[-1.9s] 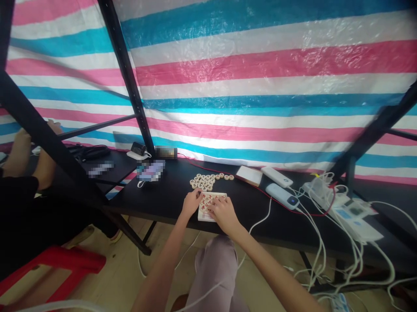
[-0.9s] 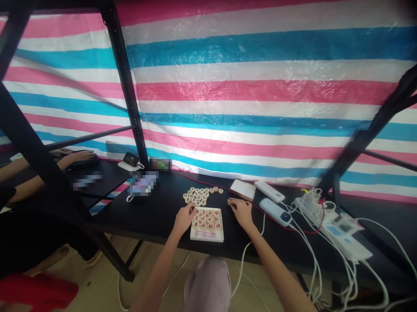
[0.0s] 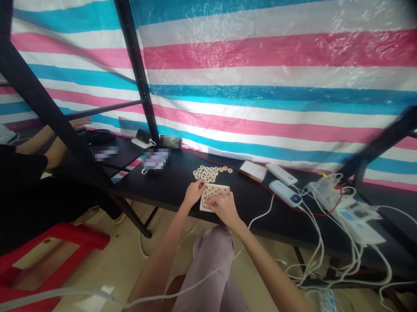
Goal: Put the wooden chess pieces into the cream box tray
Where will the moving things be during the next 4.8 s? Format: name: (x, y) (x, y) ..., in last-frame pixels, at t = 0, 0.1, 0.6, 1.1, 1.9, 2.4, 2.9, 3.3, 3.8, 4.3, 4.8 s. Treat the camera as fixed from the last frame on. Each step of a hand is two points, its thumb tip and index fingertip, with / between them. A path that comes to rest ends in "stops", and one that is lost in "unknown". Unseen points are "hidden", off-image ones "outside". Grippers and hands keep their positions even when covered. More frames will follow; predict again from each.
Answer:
round wooden chess piece, red character: (230, 170) (230, 170) (230, 170) (228, 170) (229, 186) (216, 203) (213, 204) (212, 207) (214, 205) (213, 205) (207, 202)
right hand: (206, 203)/(208, 205) (205, 203)/(208, 205) (204, 204)/(203, 206) (227, 176)/(223, 170) (231, 188)/(230, 189) (218, 202)/(217, 202) (215, 205)/(211, 204) (216, 210)/(212, 207) (210, 203)/(215, 205) (213, 206)/(213, 208) (204, 203)/(202, 204)

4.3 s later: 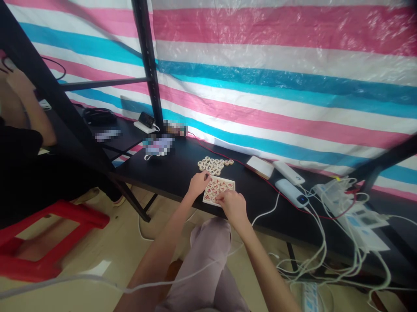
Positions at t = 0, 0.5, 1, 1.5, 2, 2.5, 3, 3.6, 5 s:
round wooden chess piece, red character: (227, 163) (227, 163) (227, 163) (227, 163) (227, 163) (225, 166) (231, 165) (226, 196) (223, 200)
right hand: (217, 200)/(217, 202) (209, 196)/(206, 197) (206, 198)/(208, 197) (209, 196)/(208, 197) (229, 164)/(227, 161) (227, 166)/(229, 167) (229, 165)/(228, 165) (230, 202)/(225, 194) (230, 199)/(223, 193)

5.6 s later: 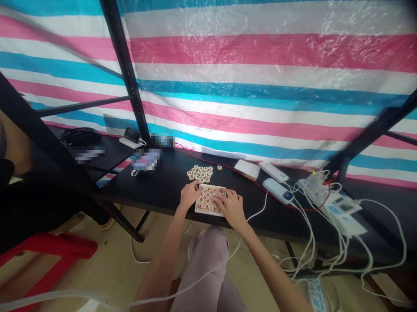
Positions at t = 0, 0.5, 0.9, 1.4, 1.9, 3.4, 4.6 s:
right hand: (217, 199)/(215, 197) (214, 194)/(214, 196) (215, 193)/(214, 193) (216, 196)/(214, 194) (216, 201)/(215, 200) (217, 196)/(215, 195) (214, 209)/(215, 211)

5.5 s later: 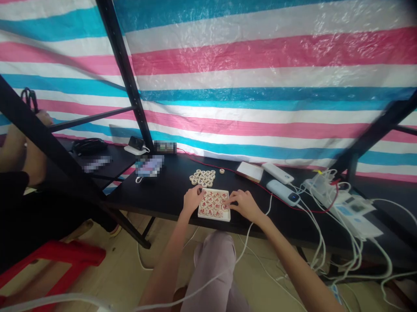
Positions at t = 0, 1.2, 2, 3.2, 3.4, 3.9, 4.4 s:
round wooden chess piece, red character: (222, 171) (222, 171) (222, 172) (224, 212) stops
right hand: (227, 204)/(225, 205) (226, 208)/(227, 207) (222, 172)/(222, 172) (225, 214)/(224, 214) (226, 215)/(225, 215) (222, 187)/(217, 183) (219, 186)/(219, 187)

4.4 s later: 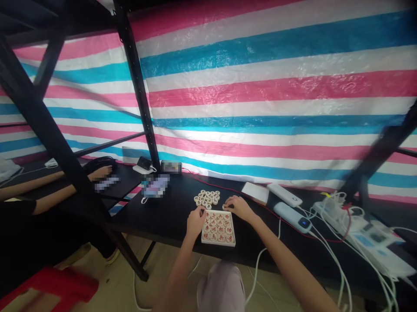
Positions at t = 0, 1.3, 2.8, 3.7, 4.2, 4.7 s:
round wooden chess piece, black character: (215, 201) (216, 203) (219, 203) (219, 213) stops
round wooden chess piece, black character: hidden hidden hidden hidden (221, 200) (227, 213)
right hand: (225, 208)/(225, 209) (216, 204)/(213, 201) (220, 206)/(219, 203) (219, 207)/(216, 203) (222, 202)/(222, 202) (229, 213)/(226, 206)

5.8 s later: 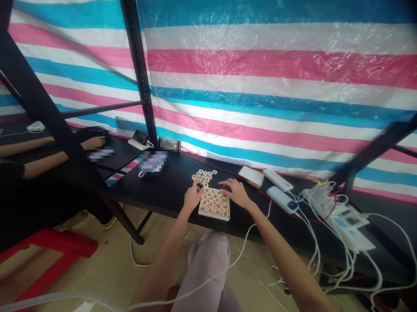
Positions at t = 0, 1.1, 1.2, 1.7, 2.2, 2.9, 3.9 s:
round wooden chess piece, black character: (215, 172) (228, 191) (227, 193) (226, 194) (224, 194) (225, 193) hidden
round wooden chess piece, black character: hidden hidden hidden (209, 173) (209, 173) (218, 175) (208, 192)
right hand: (221, 189)/(219, 184) (227, 191)/(227, 190) (227, 194)/(227, 194) (226, 192)/(227, 193) (222, 189)/(221, 186) (219, 177)/(217, 175) (207, 197)/(207, 197)

